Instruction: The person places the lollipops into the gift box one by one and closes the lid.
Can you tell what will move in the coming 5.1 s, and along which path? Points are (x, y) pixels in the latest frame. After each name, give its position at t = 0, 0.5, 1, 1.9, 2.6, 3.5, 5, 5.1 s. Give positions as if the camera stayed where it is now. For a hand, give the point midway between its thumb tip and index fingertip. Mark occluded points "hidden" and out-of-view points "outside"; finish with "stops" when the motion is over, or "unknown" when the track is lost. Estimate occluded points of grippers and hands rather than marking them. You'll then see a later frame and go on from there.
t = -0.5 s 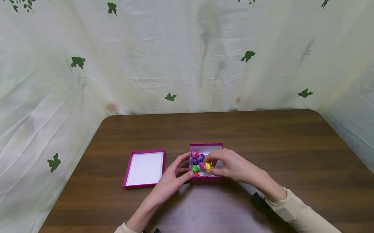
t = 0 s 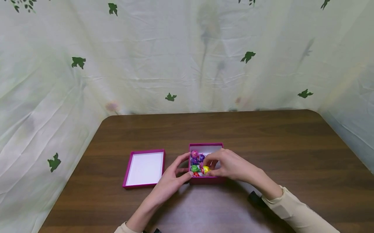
left hand: (187, 163) (188, 162) (188, 163) (188, 163) (188, 163) (187, 163) (130, 159) (127, 161)
right hand: (200, 171) (200, 172) (199, 173) (199, 174) (199, 173) (200, 169) (155, 174) (154, 173)

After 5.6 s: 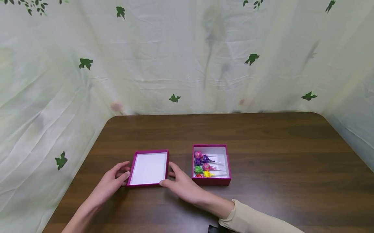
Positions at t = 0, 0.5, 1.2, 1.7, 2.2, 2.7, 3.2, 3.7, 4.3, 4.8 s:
magenta gift box lid: (149, 168) (147, 169) (143, 169) (145, 164) (160, 162) (186, 158) (207, 151) (217, 144) (215, 150) (212, 154)
left hand: (126, 167) (126, 169) (120, 167) (119, 164) (133, 162) (159, 157) (182, 154) (188, 147) (189, 147) (188, 152)
right hand: (159, 170) (157, 172) (153, 172) (159, 168) (178, 162) (203, 157) (224, 148) (234, 142) (230, 147) (226, 153)

